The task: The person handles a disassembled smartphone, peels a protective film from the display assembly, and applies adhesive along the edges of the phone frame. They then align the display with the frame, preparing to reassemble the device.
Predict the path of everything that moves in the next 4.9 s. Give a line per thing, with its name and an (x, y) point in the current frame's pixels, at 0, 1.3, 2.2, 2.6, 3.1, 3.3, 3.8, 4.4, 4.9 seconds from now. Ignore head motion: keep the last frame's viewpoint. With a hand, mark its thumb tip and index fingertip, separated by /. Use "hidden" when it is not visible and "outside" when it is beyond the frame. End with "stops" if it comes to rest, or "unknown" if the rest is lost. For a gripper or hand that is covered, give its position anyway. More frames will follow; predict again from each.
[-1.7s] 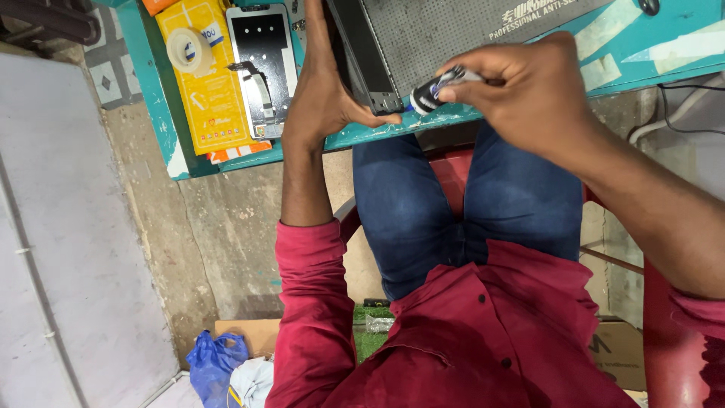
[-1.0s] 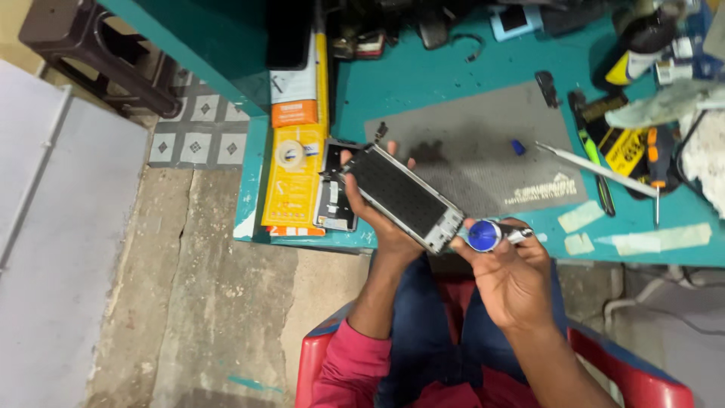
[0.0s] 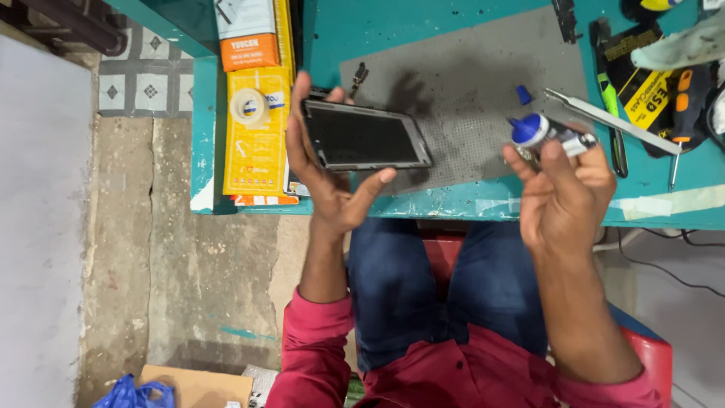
black and grey smartphone frame: (366, 137) (365, 125) (365, 127) (366, 128) (367, 126) stops
black glue tube with blue nozzle: (549, 136) (420, 113) (418, 115) (418, 117) (420, 119) (419, 122) (423, 129) (425, 137) (424, 125)
left hand: (397, 172)/(288, 113) (388, 168)/(335, 92) stops
right hand: (551, 141)/(559, 120) (420, 114)/(423, 101) (419, 114)/(421, 101) (420, 117)/(422, 106) (421, 119)/(423, 107) (422, 122)/(424, 111) (427, 129)/(426, 115) (426, 136)/(427, 123) (426, 124)/(427, 112)

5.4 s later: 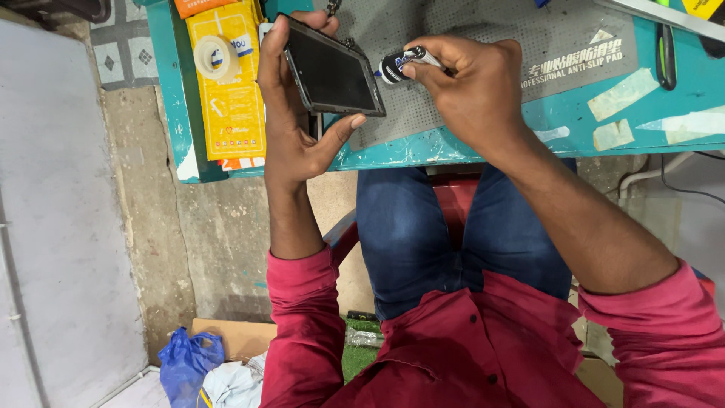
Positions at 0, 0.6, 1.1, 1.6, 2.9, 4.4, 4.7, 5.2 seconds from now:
black and grey smartphone frame: (333, 71) (333, 70) (331, 71) (331, 71) (387, 163) (385, 113) stops
black glue tube with blue nozzle: (404, 65) (409, 80) (414, 100) (440, 79) (435, 164) (422, 39) (415, 44) (414, 45)
left hand: (370, 119)/(281, 36) (369, 116)/(279, 32) (368, 114)/(280, 34) (371, 115)/(270, 34) (371, 196)/(332, 152) (423, 194)/(345, 48) stops
right hand: (408, 65)/(406, 48) (410, 77)/(411, 61) (419, 97)/(417, 82) (442, 82)/(448, 70) (452, 169)/(445, 146) (425, 42)/(430, 23) (417, 44)/(422, 26) (415, 44)/(420, 26)

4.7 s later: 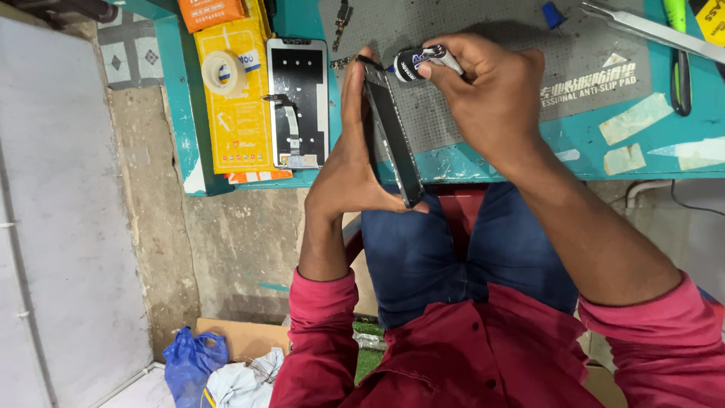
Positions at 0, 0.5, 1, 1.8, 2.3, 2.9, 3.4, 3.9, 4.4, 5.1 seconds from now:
black glue tube with blue nozzle: (420, 62) (420, 64) (422, 66) (427, 71) (425, 81) (431, 98) (437, 124) (445, 146) (453, 168) (459, 187)
right hand: (423, 63)/(428, 44) (421, 63)/(426, 45) (425, 68)/(427, 48) (431, 70)/(429, 51) (430, 78)/(431, 62) (435, 94)/(438, 75) (443, 119)/(444, 103) (449, 140)/(452, 125) (461, 163)/(460, 151) (465, 182)/(466, 168)

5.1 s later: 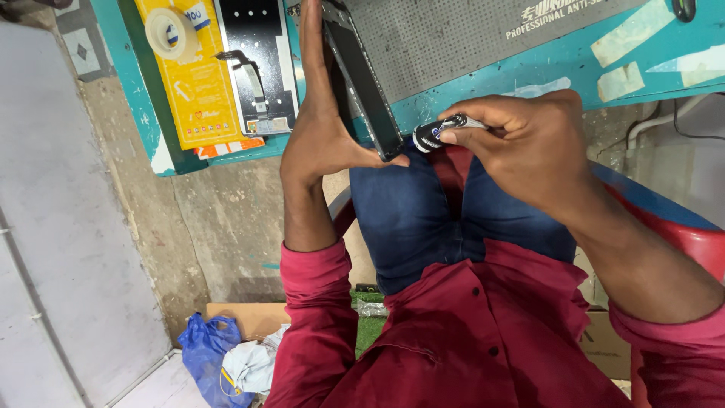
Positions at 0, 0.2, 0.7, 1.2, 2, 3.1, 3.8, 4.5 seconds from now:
black and grey smartphone frame: (361, 79) (362, 78) (354, 72) (349, 43) (354, 53) stops
black glue tube with blue nozzle: (441, 133) (442, 133) (473, 101) (440, 45) hidden (426, 50) (423, 57) (426, 65)
left hand: (405, 170)/(309, 15) (404, 169)/(309, 14) (404, 163)/(292, 12) (398, 128)/outside (395, 133)/outside (393, 133)/outside (392, 133)/outside (392, 134)/outside
right hand: (447, 125)/(447, 109) (446, 125)/(446, 108) (477, 98)/(485, 83) (444, 45)/(451, 24) (580, 29)/(585, 19) (439, 50)/(435, 27) (429, 55)/(430, 32) (439, 60)/(436, 39)

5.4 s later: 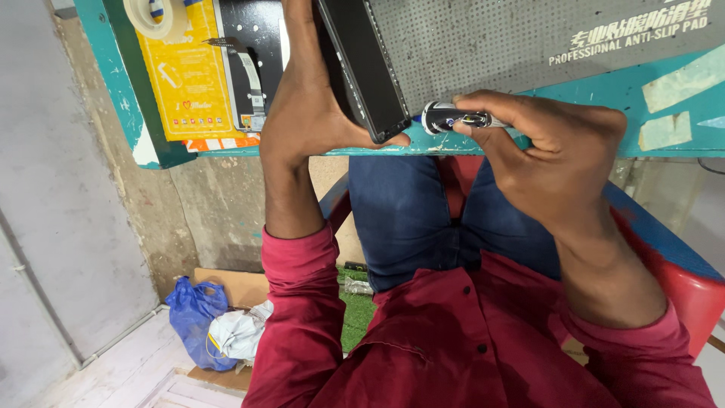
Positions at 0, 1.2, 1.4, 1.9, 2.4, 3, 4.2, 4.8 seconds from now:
black and grey smartphone frame: (362, 59) (341, 26) (337, 37) (344, 107) (327, 108) (326, 107) (334, 110) (336, 108)
black glue tube with blue nozzle: (455, 119) (609, 56) (617, 52) (585, 63) (448, 45) (438, 45) (442, 62) (444, 67)
left hand: (397, 149)/outside (381, 87)/outside (383, 133)/(218, 36) (385, 159)/(315, 156) (363, 161)/(284, 160) (366, 163)/(291, 158) (375, 160)/(300, 157) (376, 157)/(305, 156)
right hand: (474, 112)/(469, 95) (603, 60)/(639, 34) (610, 56)/(644, 33) (578, 75)/(610, 44) (446, 39)/(462, 12) (438, 41)/(450, 14) (463, 53)/(455, 31) (458, 58)/(454, 37)

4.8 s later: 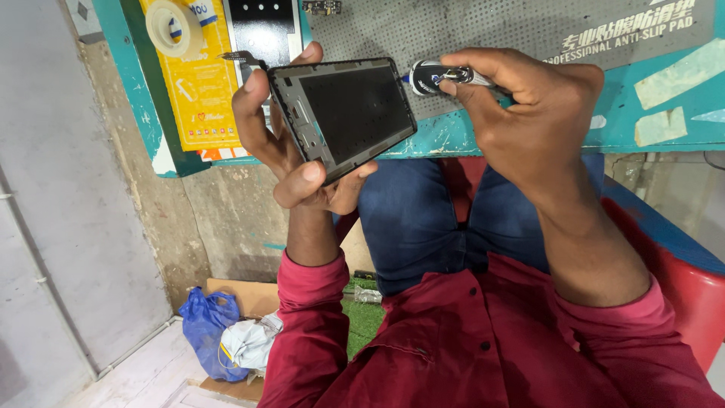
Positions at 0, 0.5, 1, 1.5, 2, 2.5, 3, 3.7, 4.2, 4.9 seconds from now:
black glue tube with blue nozzle: (442, 78) (446, 79) (453, 86) (507, 55) (494, 118) (476, 122) (471, 123) (467, 120) (467, 119) (471, 112)
left hand: (380, 161)/(316, 160) (385, 159)/(321, 156) (384, 161)/(320, 159) (384, 166)/(325, 160) (385, 163)/(324, 159) (314, 191)/(231, 98) (333, 185)/(231, 105) (338, 181)/(227, 103) (344, 180)/(237, 102) (323, 195)/(237, 94)
right hand: (454, 70)/(449, 51) (457, 71)/(456, 51) (464, 77)/(461, 62) (507, 54)/(523, 31) (499, 117)/(510, 99) (505, 119)/(493, 102) (491, 115)/(483, 99) (492, 116)/(482, 96) (496, 122)/(487, 105) (487, 109)/(485, 89)

